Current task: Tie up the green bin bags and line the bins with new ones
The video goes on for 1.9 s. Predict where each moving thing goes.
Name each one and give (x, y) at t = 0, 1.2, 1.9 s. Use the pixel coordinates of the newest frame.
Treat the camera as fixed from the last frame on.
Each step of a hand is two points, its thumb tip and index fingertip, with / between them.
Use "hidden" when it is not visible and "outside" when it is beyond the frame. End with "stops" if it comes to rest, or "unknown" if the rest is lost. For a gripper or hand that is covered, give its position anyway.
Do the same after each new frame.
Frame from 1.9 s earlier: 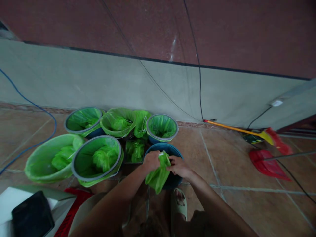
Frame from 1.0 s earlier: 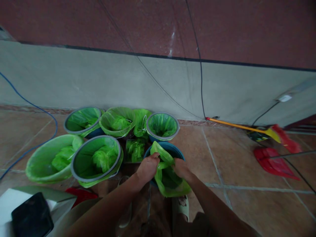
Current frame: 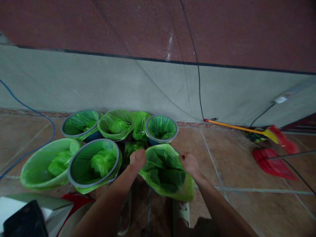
left hand: (140, 155)/(142, 155) (147, 153)/(146, 153) (162, 150)/(163, 153)
right hand: (182, 156)/(180, 159) (175, 164)/(175, 155) (175, 154)/(173, 155)

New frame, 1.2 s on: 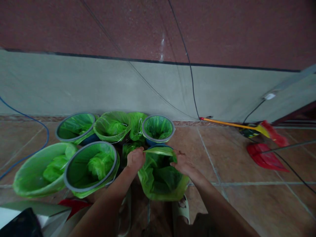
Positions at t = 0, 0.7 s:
left hand: (144, 153)/(143, 154) (159, 150)/(160, 153)
right hand: (172, 164)/(172, 154) (172, 153)/(170, 155)

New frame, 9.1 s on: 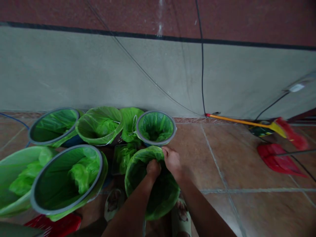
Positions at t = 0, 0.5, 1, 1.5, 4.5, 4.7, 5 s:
grey bin rim ring: (156, 128) (156, 128) (156, 128) (156, 128) (154, 122) (154, 130) (157, 185)
right hand: (164, 150)/(161, 149) (170, 148)/(167, 148) (165, 153)/(163, 154) (166, 152)/(162, 150) (171, 134)/(169, 141) (177, 141)/(175, 149) (187, 177)/(188, 182)

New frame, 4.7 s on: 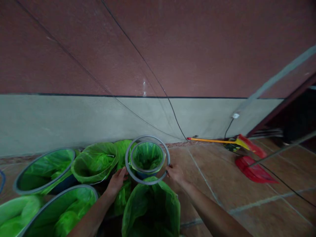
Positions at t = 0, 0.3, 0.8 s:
grey bin rim ring: (148, 160) (156, 214) (154, 207)
left hand: (124, 168)/(128, 171) (133, 193)/(135, 199) (130, 196)/(130, 197)
right hand: (167, 168)/(167, 175) (180, 201)/(182, 206) (174, 193)/(174, 192)

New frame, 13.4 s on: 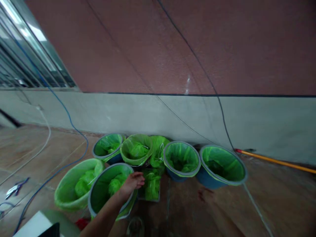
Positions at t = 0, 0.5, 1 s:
green-lined bucket with wire handle: (137, 150) (133, 150) (133, 144)
left hand: (143, 176)/(142, 174) (125, 154)/(123, 156) (121, 148)/(120, 151)

